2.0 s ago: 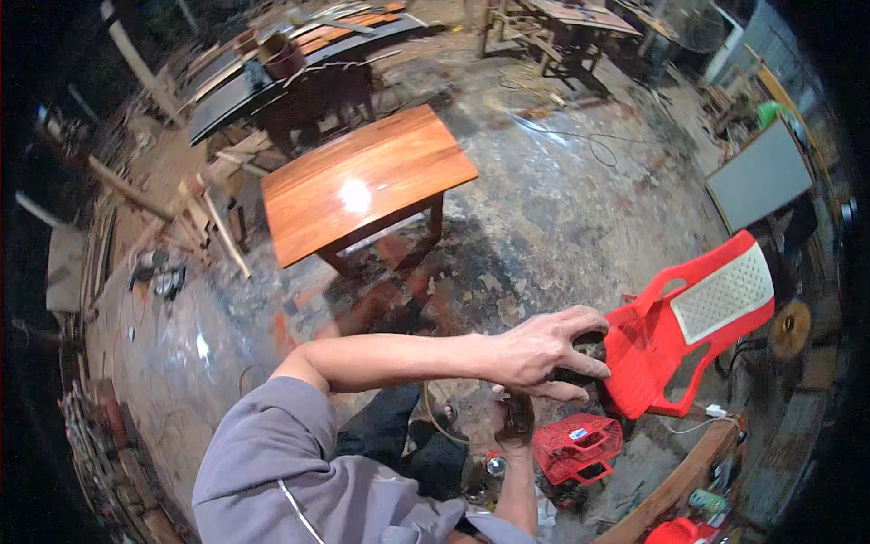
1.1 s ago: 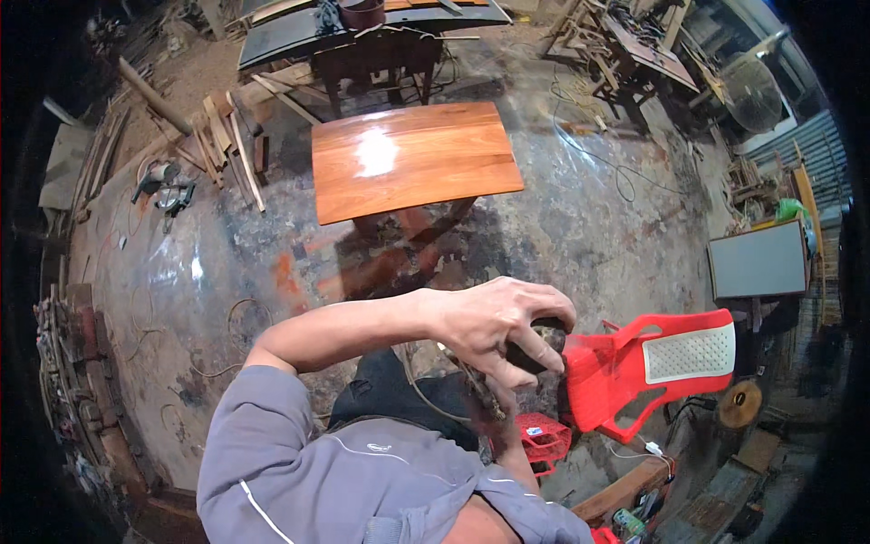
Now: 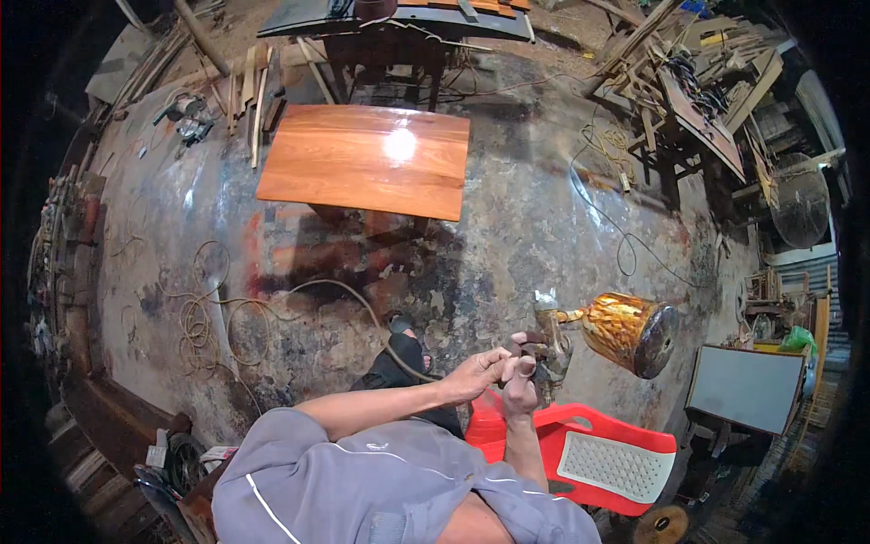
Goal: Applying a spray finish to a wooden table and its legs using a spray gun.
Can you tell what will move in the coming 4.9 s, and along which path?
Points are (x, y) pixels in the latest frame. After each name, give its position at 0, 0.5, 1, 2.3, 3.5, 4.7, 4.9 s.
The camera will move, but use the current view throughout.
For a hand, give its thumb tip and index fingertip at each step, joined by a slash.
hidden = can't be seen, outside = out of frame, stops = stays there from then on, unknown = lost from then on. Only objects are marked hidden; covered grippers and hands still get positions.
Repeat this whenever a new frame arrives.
spray gun with metal cup: (571, 326) (599, 263) (565, 156) (506, 130) (497, 121) (470, 159) (463, 190)
long tan air hose: (387, 347) (423, 348) (458, 372) (515, 353) (506, 356) (508, 367) (507, 378)
left hand: (509, 367)/(515, 367) (470, 369)/(471, 358) (368, 419)/(366, 416) (456, 391)/(450, 393) (435, 413)/(432, 406) (416, 414)/(402, 413) (413, 416)/(400, 414)
right hand: (521, 357)/(513, 347) (562, 296)/(552, 286) (559, 179)/(563, 169) (518, 161)/(522, 155) (505, 152)/(510, 148) (488, 184)/(489, 179) (483, 206)/(482, 203)

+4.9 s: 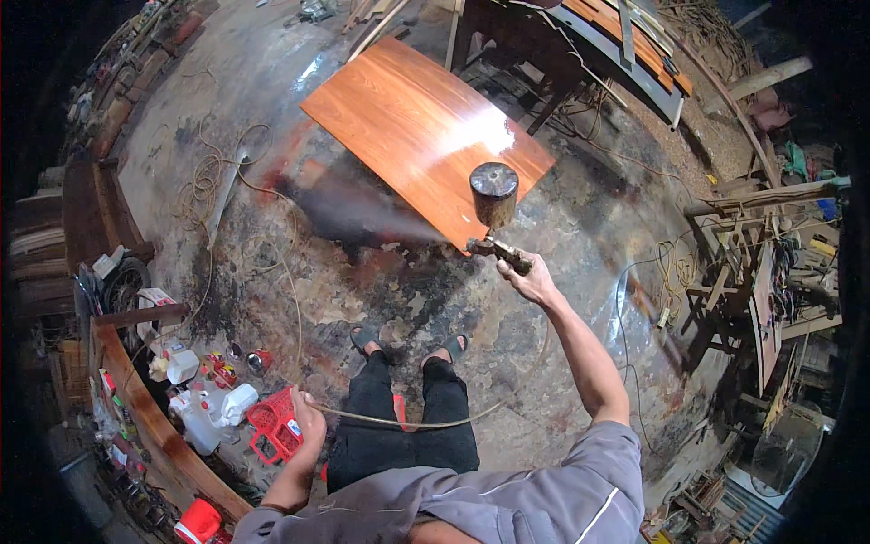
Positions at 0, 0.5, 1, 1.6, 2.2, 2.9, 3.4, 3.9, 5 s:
spray gun with metal cup: (492, 231) (553, 153) (474, 227) (530, 155) (491, 166) (459, 187) (514, 114) (445, 172) (418, 172)
long tan air hose: (415, 424) (418, 401) (375, 417) (380, 375) (381, 394) (384, 401) (385, 371) (380, 398) (335, 390)
left hand: (306, 397)/(297, 386) (304, 401)/(294, 391) (263, 383)/(259, 376) (253, 373)/(251, 368) (251, 365)/(250, 361) (250, 369)/(250, 365) (249, 376)/(249, 373) (245, 372)/(246, 370) (219, 339)/(220, 336)
right hand: (500, 262)/(503, 257) (538, 184)/(551, 190) (478, 255)/(480, 244) (517, 186)/(528, 187) (490, 200)/(496, 199) (463, 220)/(470, 219) (502, 144)/(513, 146) (450, 203)/(461, 201) (419, 202)/(427, 196)

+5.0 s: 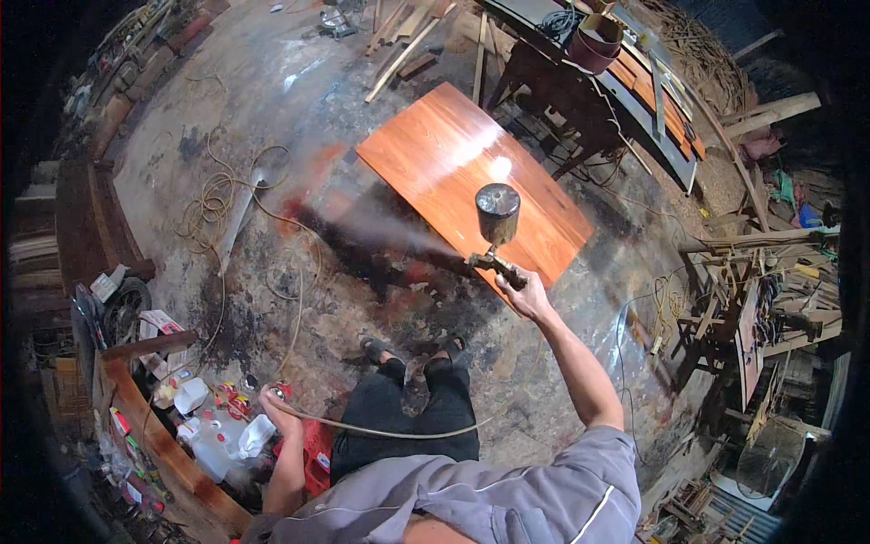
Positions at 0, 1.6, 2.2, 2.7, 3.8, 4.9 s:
spray gun with metal cup: (493, 246) (509, 178) (514, 149) (468, 200) (428, 194) (427, 152)
long tan air hose: (394, 435) (384, 394) (372, 377) (355, 399) (324, 388) (321, 355)
left hand: (269, 393)/(266, 388) (246, 364)/(246, 363) (235, 352)/(235, 350) (228, 344)/(228, 341) (210, 328)/(213, 328) (199, 292)/(200, 295)
right hand: (497, 277)/(499, 268) (501, 209)/(514, 214) (497, 177)/(506, 180) (467, 229)/(473, 229) (428, 220)/(435, 217) (425, 177)/(433, 178)

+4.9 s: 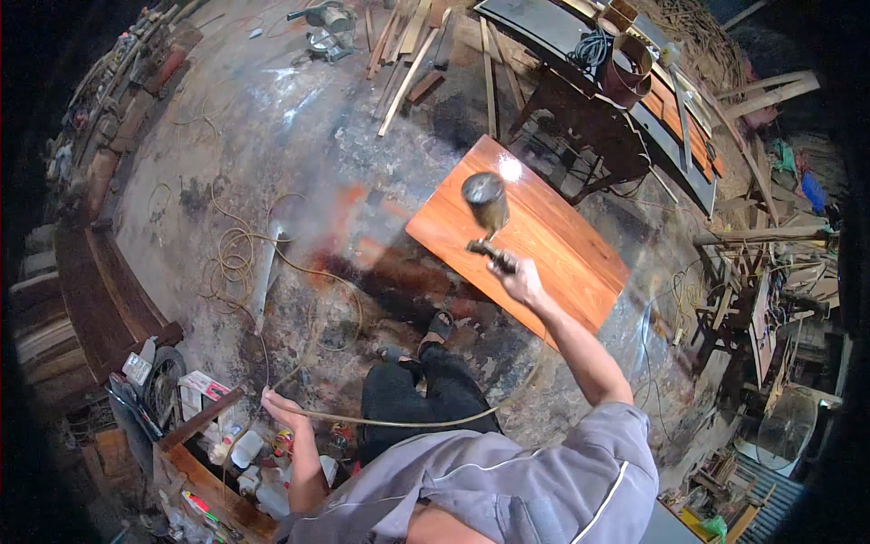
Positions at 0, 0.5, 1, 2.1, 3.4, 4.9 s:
spray gun with metal cup: (487, 235) (547, 174) (450, 312) (377, 204) (388, 462) (604, 454)
long tan air hose: (401, 424) (379, 380) (263, 370) (281, 146) (351, 273) (455, 437)
left hand: (266, 392)/(265, 389) (227, 378)/(229, 377) (178, 267)/(183, 271) (193, 158)/(194, 164) (260, 243)/(255, 244) (417, 443)/(409, 437)
right hand: (489, 264)/(495, 262) (520, 189)/(530, 191) (405, 312)/(415, 314) (360, 184)/(372, 200) (341, 438)/(357, 430) (593, 474)/(592, 468)

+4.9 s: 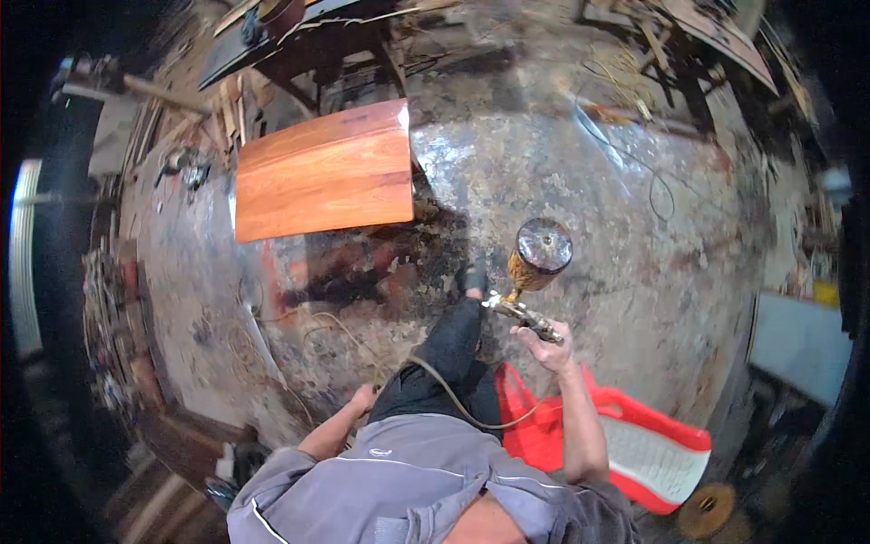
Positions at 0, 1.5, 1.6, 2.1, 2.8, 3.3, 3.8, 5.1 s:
spray gun with metal cup: (519, 292) (579, 35) (570, 35) (483, 26) (375, 59) (375, 78) (371, 89) (414, 96)
long tan air hose: (428, 370) (656, 207) (648, 196) (599, 132) (516, 144) (497, 126) (478, 127) (491, 96)
left hand: (384, 394)/(379, 392) (635, 293)/(633, 295) (633, 282)/(630, 285) (613, 206)/(612, 214) (604, 255)/(601, 262) (605, 158)/(605, 160) (601, 145)/(602, 148) (421, 106)/(419, 109)
right hand: (520, 329)/(520, 321) (612, 54)/(605, 62) (604, 56)/(598, 61) (514, 39)/(509, 38) (398, 67)/(395, 65) (393, 83)/(381, 82) (387, 91)/(378, 93) (433, 96)/(427, 98)

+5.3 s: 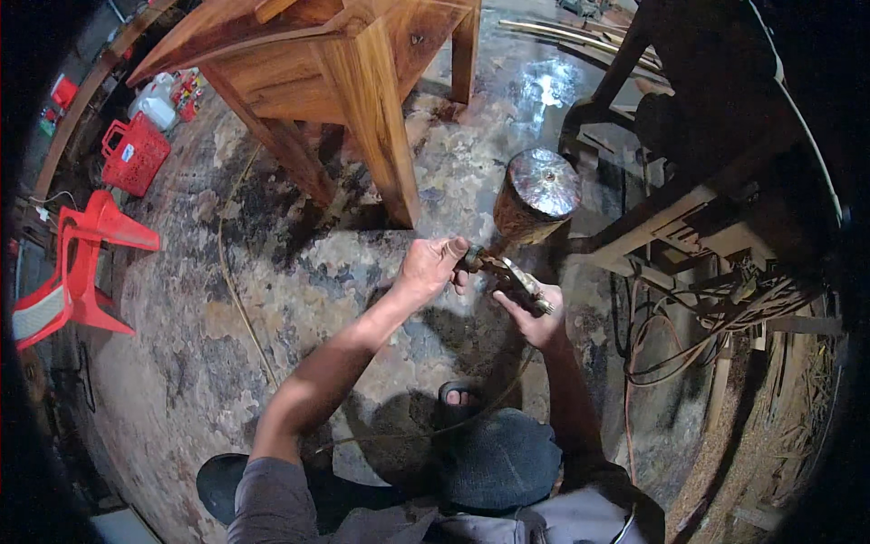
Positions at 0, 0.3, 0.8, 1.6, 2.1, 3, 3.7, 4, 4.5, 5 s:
spray gun with metal cup: (510, 248) (515, 260) (543, 291) (518, 209) (491, 161) (462, 96) (438, 92) (433, 99) (440, 97) (456, 113)
long tan air hose: (435, 432) (438, 429) (440, 427) (448, 387) (453, 350) (458, 249) (449, 265) (447, 266) (446, 261) (456, 254)
left hand: (466, 238)/(468, 266) (464, 239)/(480, 261) (442, 258)/(445, 239) (457, 272)/(456, 265) (424, 301)/(412, 293) (416, 308)/(402, 300) (407, 310)/(399, 300) (410, 308)/(399, 297) (414, 307)/(402, 297) (417, 311)/(401, 301)
right hand: (498, 296)/(503, 273) (506, 301)/(515, 288) (528, 332)/(531, 325) (505, 242)/(502, 240) (478, 185)/(482, 184) (446, 102)/(452, 98) (425, 106)/(437, 109) (421, 115)/(430, 116) (427, 107)/(437, 104) (446, 115)/(458, 120)

